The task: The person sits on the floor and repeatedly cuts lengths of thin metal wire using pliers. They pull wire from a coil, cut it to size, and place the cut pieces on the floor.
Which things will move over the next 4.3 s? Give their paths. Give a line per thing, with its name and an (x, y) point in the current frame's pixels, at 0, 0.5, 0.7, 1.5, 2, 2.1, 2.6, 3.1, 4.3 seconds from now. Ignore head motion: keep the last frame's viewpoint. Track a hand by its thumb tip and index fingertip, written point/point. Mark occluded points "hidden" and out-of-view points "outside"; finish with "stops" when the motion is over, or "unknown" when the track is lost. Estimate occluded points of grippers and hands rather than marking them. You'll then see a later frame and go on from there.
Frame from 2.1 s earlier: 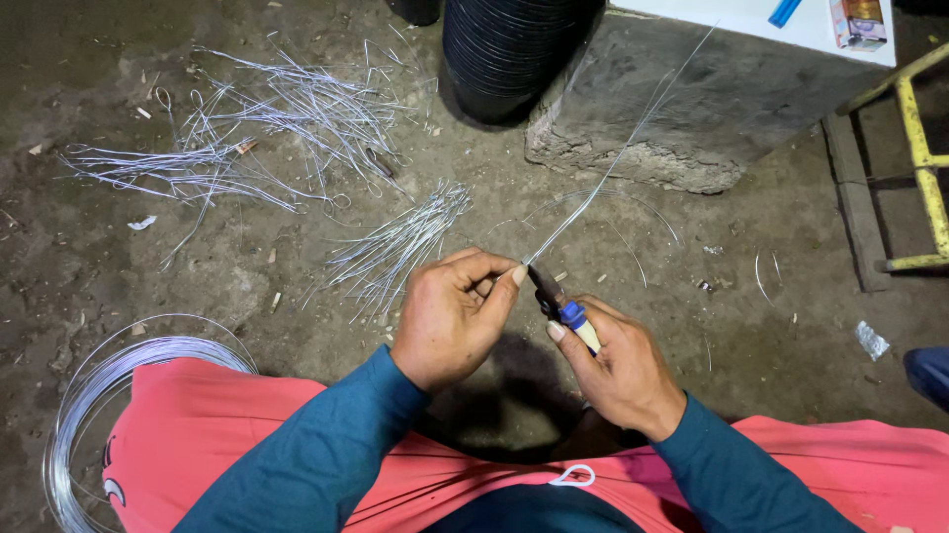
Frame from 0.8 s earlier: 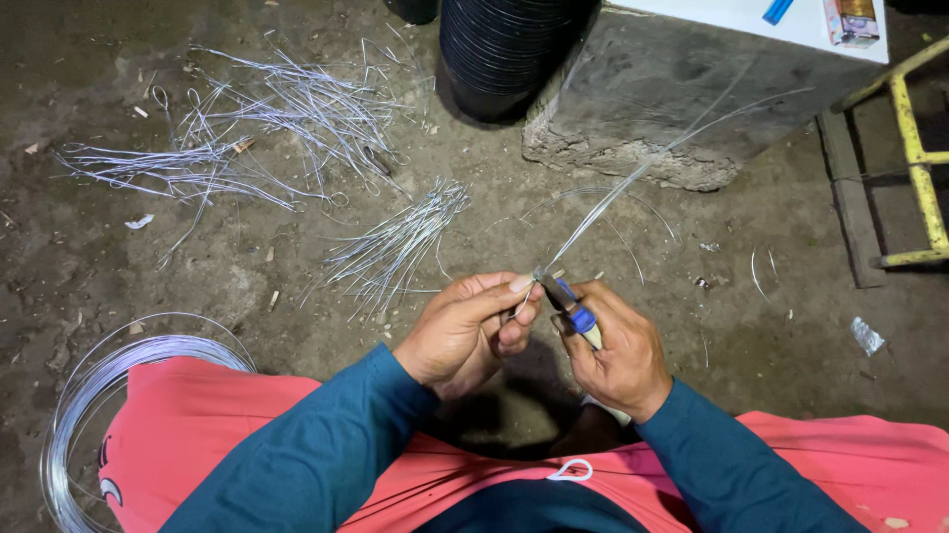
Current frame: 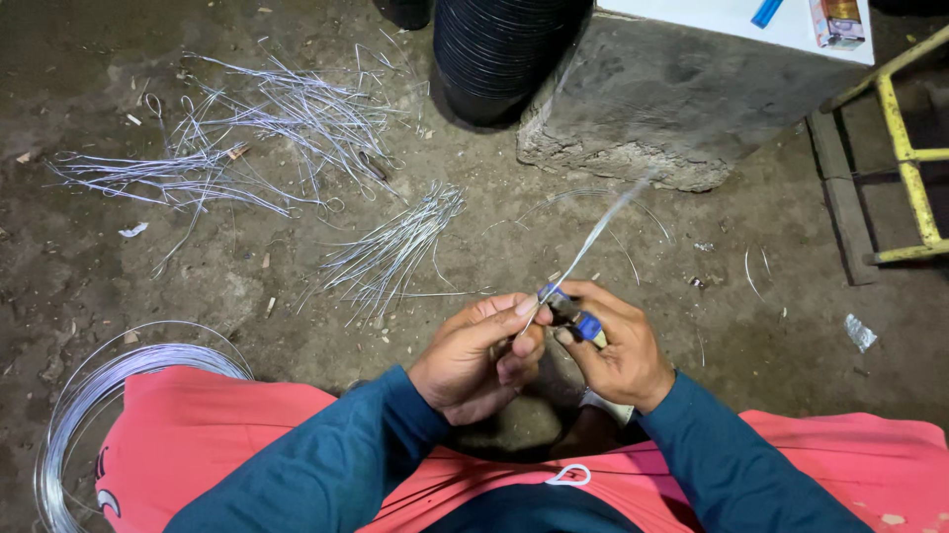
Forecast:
blue and cream handled pliers: (578, 318) (608, 293) (603, 296) (552, 335) (519, 383) (518, 380) (564, 287) (556, 294) (575, 324)
small bundle of silver wires: (571, 266) (543, 236) (549, 246) (466, 227) (393, 199) (394, 199) (489, 237) (504, 253) (445, 240)
left hand: (523, 305)/(542, 320) (529, 295)/(550, 286) (535, 304)/(556, 295) (467, 232)/(477, 230) (380, 168)/(392, 160) (383, 168)/(395, 160) (496, 238)/(497, 234) (508, 258)/(506, 253) (447, 250)/(459, 233)
right hand: (565, 330)/(559, 311) (563, 333)/(585, 333) (555, 329)/(595, 351) (531, 364)/(530, 352) (502, 403)/(520, 396) (503, 397)/(521, 391) (558, 309)/(563, 300) (548, 312)/(557, 306) (582, 346)/(595, 348)

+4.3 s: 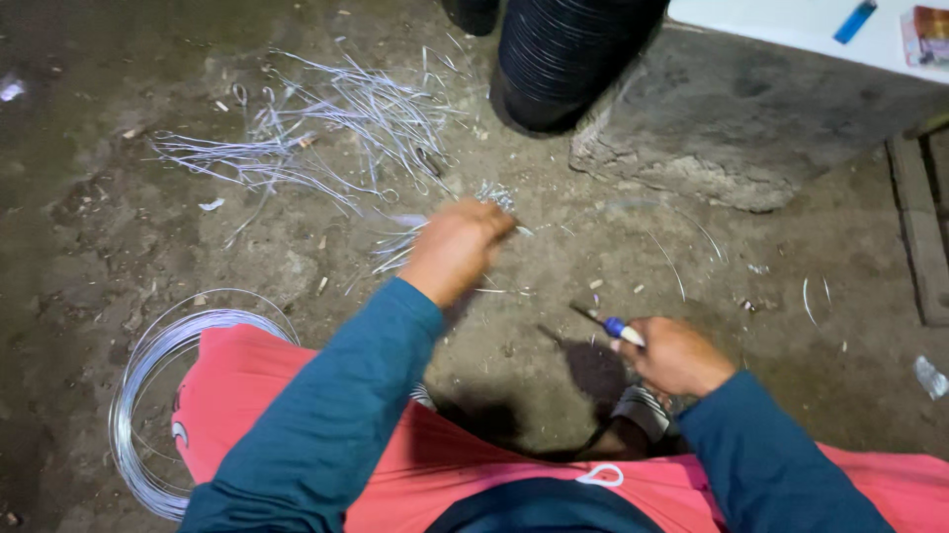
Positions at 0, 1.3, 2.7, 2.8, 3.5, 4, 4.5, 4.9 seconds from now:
blue and cream handled pliers: (611, 326) (556, 386) stops
small bundle of silver wires: (489, 230) (492, 283) (541, 227) (545, 232) (603, 267) (626, 307) (627, 305) (637, 258)
short thin tie wire: hidden hidden (596, 220) (585, 214) (632, 221) (699, 202) (773, 135) (703, 201)
left hand: (490, 240)/(503, 225) (501, 311)/(507, 299) (550, 231)/(549, 217) (554, 238)/(554, 221) (597, 272)/(612, 271) (618, 319)/(640, 327) (618, 320)/(634, 328) (619, 275)/(648, 276)
right hand: (616, 348)/(630, 352) (669, 306)/(662, 294) (612, 229)/(611, 227) (600, 230)/(602, 227) (632, 238)/(627, 237) (703, 220)/(710, 202) (770, 153)/(795, 96) (910, 116)/outside

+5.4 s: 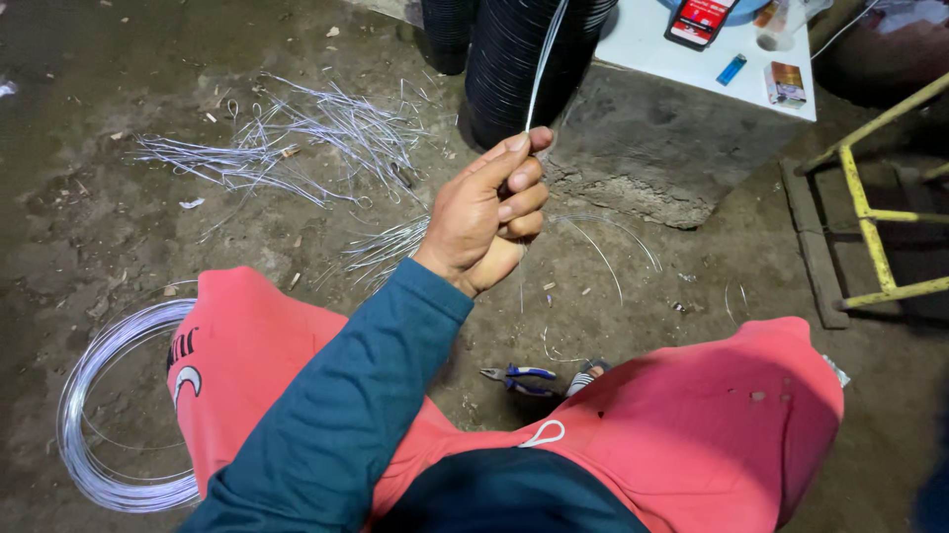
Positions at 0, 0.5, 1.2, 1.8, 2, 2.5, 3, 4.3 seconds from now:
small bundle of silver wires: (525, 141) (463, 135) (478, 152) (488, 158) (490, 157) (494, 166) (526, 186) (566, 231)
short thin tie wire: (568, 208) (499, 267) (506, 270) (508, 277) (509, 279) (508, 279) hidden (574, 231)
left hand: (518, 143)/(544, 141) (458, 134)/(481, 129) (477, 155)/(495, 155) (488, 162)/(507, 161) (491, 161)/(510, 162) (493, 170)/(513, 173) (508, 213)/(513, 205) (562, 237)/(567, 246)
right hand: (643, 245)/(645, 173) (500, 285)/(507, 258) (508, 284)/(515, 261) (514, 283)/(520, 266) (514, 283)/(519, 267) (512, 287)/(515, 272) (618, 188)/(607, 170) (586, 227)/(581, 230)

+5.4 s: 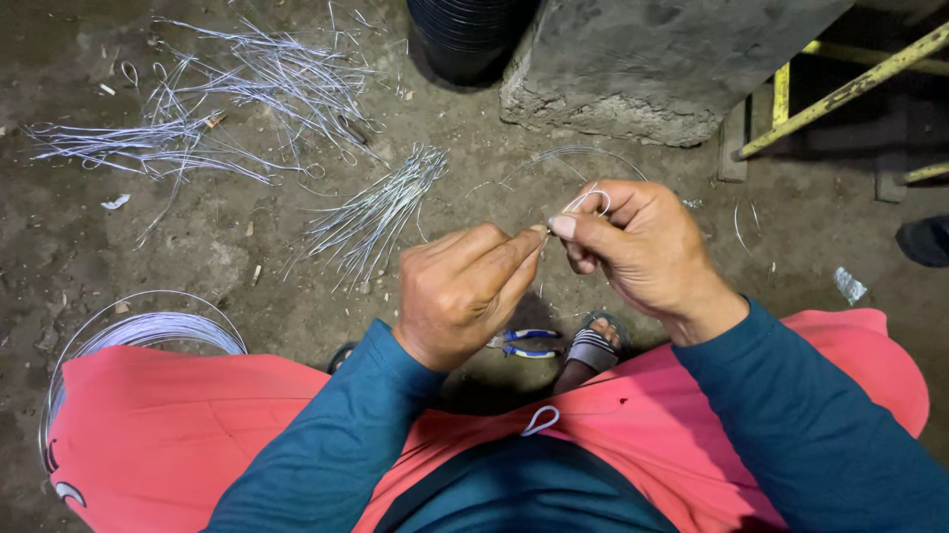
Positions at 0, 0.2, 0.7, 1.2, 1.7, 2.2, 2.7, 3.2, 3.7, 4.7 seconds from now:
small bundle of silver wires: (544, 232) (539, 231) (531, 228) (535, 229) (511, 216) (513, 237) (537, 273) (514, 227) (526, 272) (520, 248)
short thin tie wire: (547, 241) (542, 244) (536, 241) (540, 234) (530, 210) (522, 241) (541, 256) (523, 235) (539, 261) (529, 247)
left hand: (533, 255)/(538, 235) (530, 244)/(532, 229) (528, 238)/(527, 225) (525, 241)/(531, 228) (510, 227)/(512, 219) (514, 241)/(512, 227) (531, 283)/(534, 275) (510, 234)/(507, 223) (526, 282)/(526, 274) (513, 257)/(512, 248)
right hand: (563, 223)/(561, 231) (580, 215)/(565, 220) (612, 188)/(592, 186) (584, 209)/(582, 210) (548, 218)/(550, 204) (539, 254)/(535, 241) (558, 261)/(552, 262) (539, 248)/(538, 241) (552, 257)/(552, 258) (545, 257)/(551, 249)

